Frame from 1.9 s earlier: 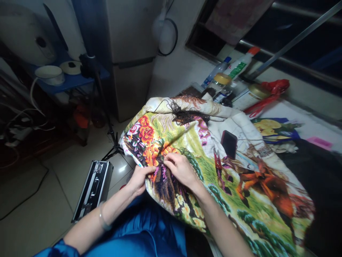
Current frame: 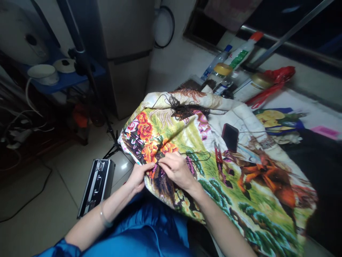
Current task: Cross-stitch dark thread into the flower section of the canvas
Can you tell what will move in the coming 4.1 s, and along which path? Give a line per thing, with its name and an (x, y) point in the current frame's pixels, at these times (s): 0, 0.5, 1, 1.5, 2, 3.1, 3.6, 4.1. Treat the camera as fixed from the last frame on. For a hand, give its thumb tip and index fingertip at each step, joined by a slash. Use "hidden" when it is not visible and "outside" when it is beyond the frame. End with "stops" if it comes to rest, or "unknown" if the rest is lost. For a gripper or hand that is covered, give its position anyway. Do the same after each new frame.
needle with dark thread: (158, 163) (182, 148) (158, 166) (159, 165) (158, 165) (155, 163) (183, 158) (227, 150)
left hand: (159, 164)/(154, 152) (158, 164)/(156, 153) (157, 164)/(155, 155) (158, 164)/(156, 157) (157, 165)/(155, 157) (156, 168)/(154, 161) (157, 164)/(154, 154) (157, 164)/(155, 155)
right hand: (162, 159)/(160, 164) (181, 153)/(176, 144) (160, 165)/(156, 169) (161, 165)/(158, 167) (160, 165)/(157, 169) (156, 162)/(152, 162) unknown

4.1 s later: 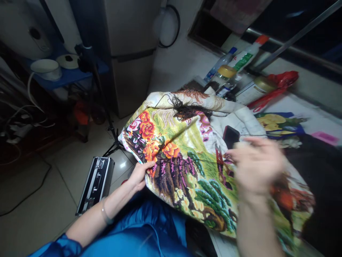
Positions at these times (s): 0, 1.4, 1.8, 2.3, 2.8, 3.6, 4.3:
needle with dark thread: (229, 152) (159, 165) (159, 164) (159, 164) (159, 162) (157, 157) (156, 158)
right hand: (216, 144)/(214, 143) (161, 163)/(160, 167) (162, 164)/(157, 165) (160, 163)/(157, 165) (160, 161)/(160, 163) (156, 155)/(156, 160) (157, 157)/(155, 161)

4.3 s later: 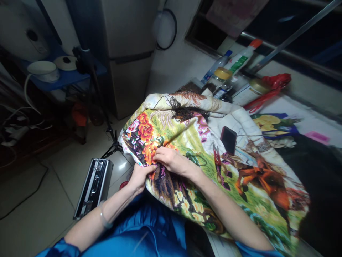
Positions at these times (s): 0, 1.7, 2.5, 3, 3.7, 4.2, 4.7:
needle with dark thread: (154, 160) (238, 169) (165, 167) (165, 173) (159, 165) (159, 163) (159, 162)
right hand: (156, 159)/(154, 162) (230, 153)/(221, 155) (167, 166)/(165, 168) (169, 174)/(163, 175) (161, 167)/(157, 168) (161, 161)/(158, 164) (162, 159)/(158, 165)

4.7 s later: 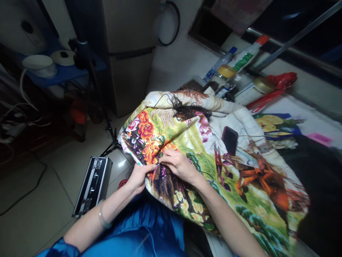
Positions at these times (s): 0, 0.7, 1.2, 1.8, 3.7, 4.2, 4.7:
colorful cross-stitch canvas: (212, 161) (212, 161) (211, 161) (212, 160) (218, 161) (219, 164) (214, 159)
needle with dark thread: (159, 162) (159, 161) (158, 162) (159, 161) hidden (197, 166) (159, 167)

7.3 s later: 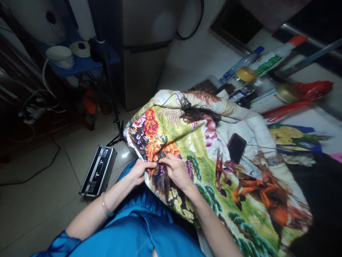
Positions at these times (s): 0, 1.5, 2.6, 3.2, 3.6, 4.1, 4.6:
needle with dark thread: (158, 161) hidden (159, 166) (158, 165) (153, 166) stops

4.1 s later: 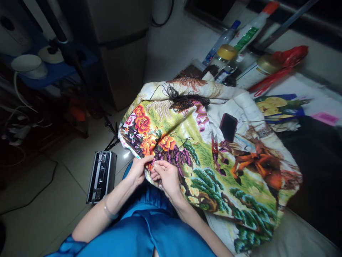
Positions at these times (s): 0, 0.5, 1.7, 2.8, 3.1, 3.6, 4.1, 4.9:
needle with dark thread: (153, 163) (152, 163) (152, 161) (159, 152) (151, 174) (159, 155) stops
right hand: (152, 163)/(153, 164) (151, 163)/(152, 164) (153, 161)/(150, 163) (160, 151)/(159, 155) (154, 171)/(153, 178) (158, 152)/(159, 157) (159, 157)/(159, 159) (161, 154)/(159, 156)

